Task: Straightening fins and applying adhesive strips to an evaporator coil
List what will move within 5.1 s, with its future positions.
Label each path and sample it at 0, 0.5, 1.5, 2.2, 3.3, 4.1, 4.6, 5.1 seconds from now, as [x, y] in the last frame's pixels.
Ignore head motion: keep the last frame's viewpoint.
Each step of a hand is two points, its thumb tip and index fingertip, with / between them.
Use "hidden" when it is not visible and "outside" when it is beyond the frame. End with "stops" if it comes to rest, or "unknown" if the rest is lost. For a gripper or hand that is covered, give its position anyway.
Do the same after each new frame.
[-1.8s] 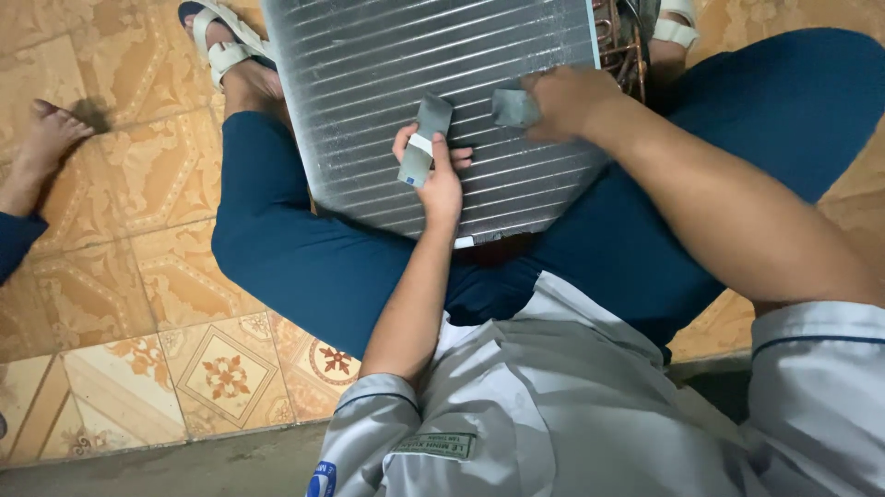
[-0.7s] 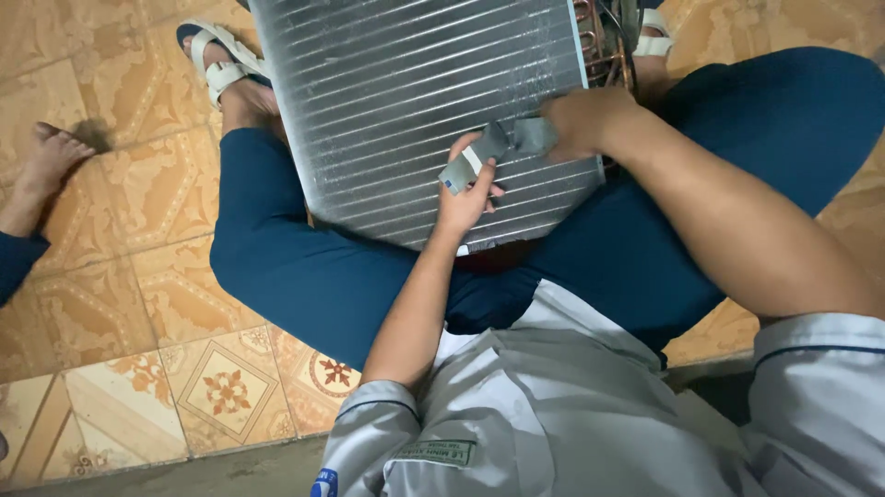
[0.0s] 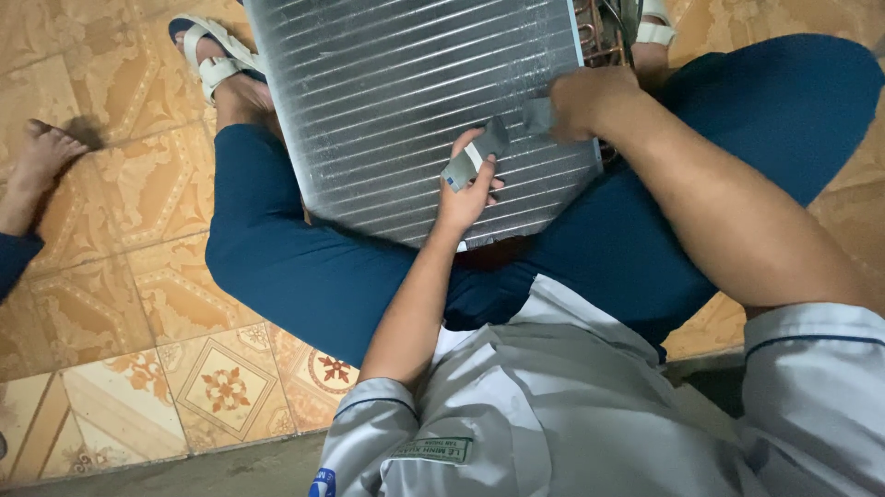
gray metal strip with white band: [474, 155] [475, 154] [485, 154] [483, 152] [494, 140] [498, 144] [498, 143] [490, 137]
plain gray metal scraper plate: [539, 116] [533, 107] [531, 119] [528, 118] [531, 93] [531, 95] [529, 94] [525, 80]
left hand: [491, 162]/[479, 130] [493, 162]/[481, 130] [508, 167]/[490, 129] [506, 165]/[486, 127] [517, 151]/[498, 114] [519, 156]/[498, 118] [521, 155]/[500, 117] [509, 147]/[485, 112]
right hand: [567, 132]/[580, 122] [572, 122]/[575, 107] [565, 139]/[575, 121] [557, 144]/[571, 124] [568, 107]/[565, 86] [574, 119]/[552, 79] [564, 118]/[560, 90] [559, 103]/[548, 65]

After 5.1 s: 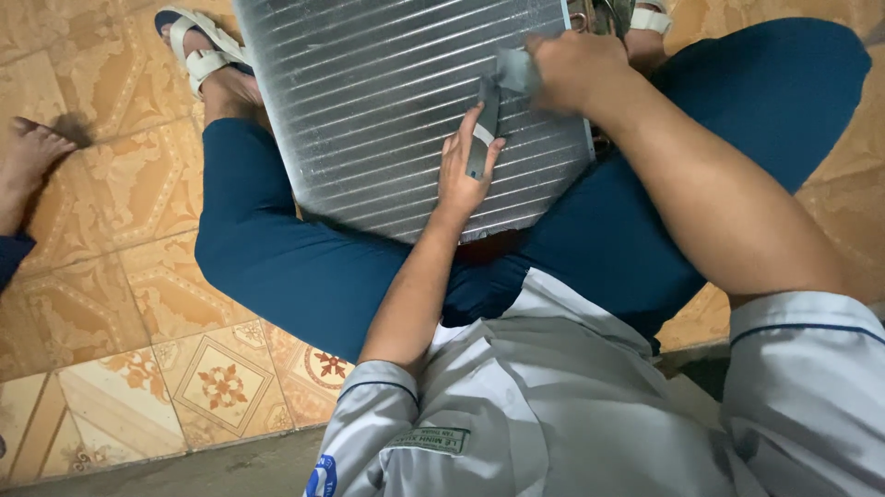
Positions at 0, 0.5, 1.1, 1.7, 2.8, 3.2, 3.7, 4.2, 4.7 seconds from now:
plain gray metal scraper plate: [519, 72] [526, 91] [528, 93] [525, 98] [524, 88] stops
right hand: [553, 95]/[542, 57] [568, 100]/[568, 87] [567, 104]/[569, 91] [561, 108]/[567, 92] [565, 96]/[562, 87] [554, 110]/[553, 78] [549, 104]/[544, 73] stops

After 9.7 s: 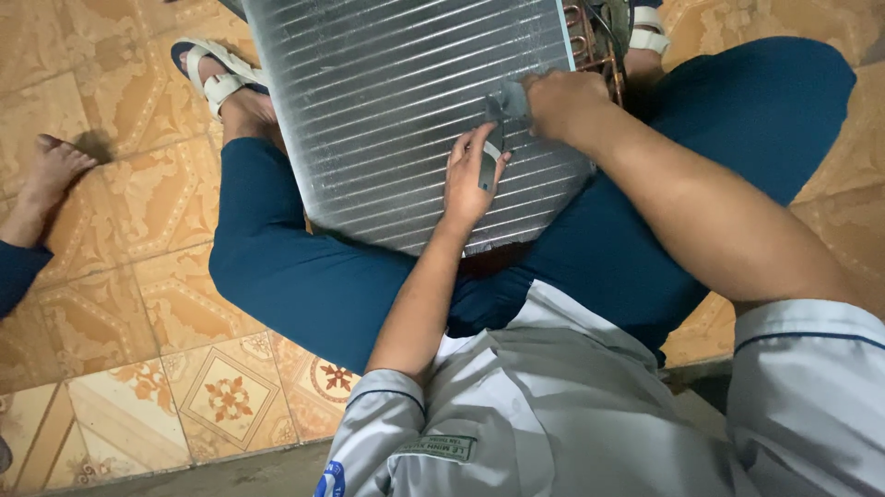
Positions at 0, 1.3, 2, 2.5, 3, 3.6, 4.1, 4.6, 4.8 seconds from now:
gray metal strip with white band: [491, 146] [483, 146] [485, 143] [484, 145] [459, 149] [453, 209] [464, 200] [465, 162] [476, 176]
plain gray metal scraper plate: [514, 101] [513, 97] [507, 95] [507, 98] [505, 42] [531, 131] [517, 131] [516, 127] [507, 129]
left hand: [505, 158]/[493, 125] [498, 155]/[483, 123] [499, 153]/[485, 120] [499, 154]/[486, 121] [474, 155]/[463, 117] [467, 223]/[460, 182] [439, 217]/[476, 191] [468, 225]/[480, 158] [482, 242]/[479, 159]
right hand: [540, 128]/[535, 86] [548, 110]/[539, 84] [535, 119]/[532, 77] [537, 107]/[535, 83] [551, 54]/[555, 41] [572, 158]/[553, 120] [555, 159]/[533, 110] [556, 150]/[540, 113] [550, 144]/[537, 114]

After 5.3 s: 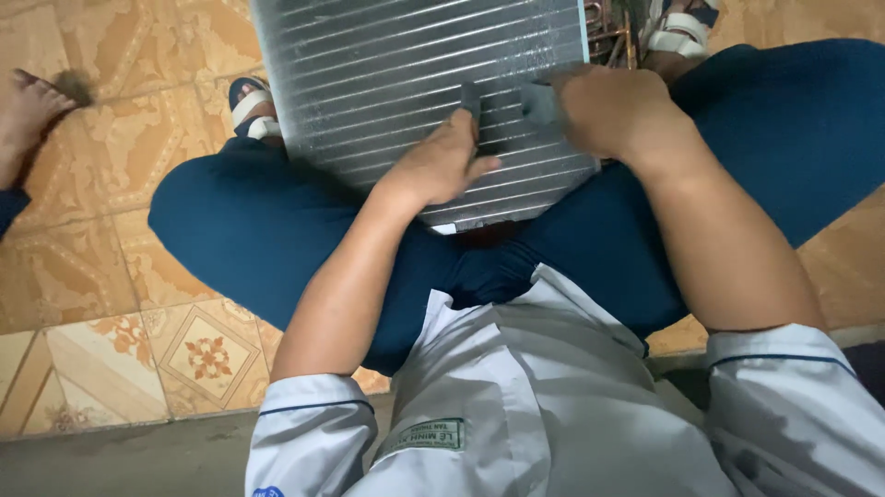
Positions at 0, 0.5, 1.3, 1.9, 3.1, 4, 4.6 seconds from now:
gray metal strip with white band: [472, 119] [479, 124] [488, 131] [490, 128] [488, 140] [483, 126] [481, 120]
plain gray metal scraper plate: [541, 105] [531, 102] [516, 112] [516, 110] [507, 113] [498, 83] [506, 105]
left hand: [491, 164]/[467, 135] [467, 140]/[486, 101] [461, 150]/[471, 117] [464, 149]/[478, 112] [473, 155]/[483, 150] [475, 114]/[481, 91] [471, 125]/[477, 109]
right hand: [582, 120]/[571, 98] [573, 115]/[566, 108] [551, 130]/[560, 117] [549, 130]/[560, 119] [544, 125]/[551, 123] [538, 116]/[543, 102] [541, 113]/[546, 102]

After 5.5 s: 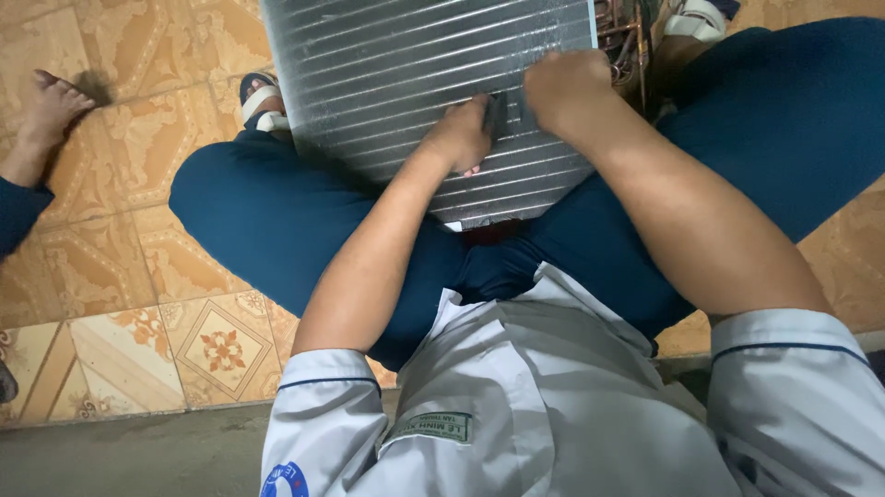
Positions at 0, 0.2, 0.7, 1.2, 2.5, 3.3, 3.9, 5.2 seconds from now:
left hand: [484, 132]/[484, 100] [480, 130]/[483, 101] [477, 132]/[483, 102] [480, 135]/[484, 106] [478, 140]/[487, 108] [482, 140]/[489, 108] [479, 143]/[486, 108] [479, 158]/[489, 107]

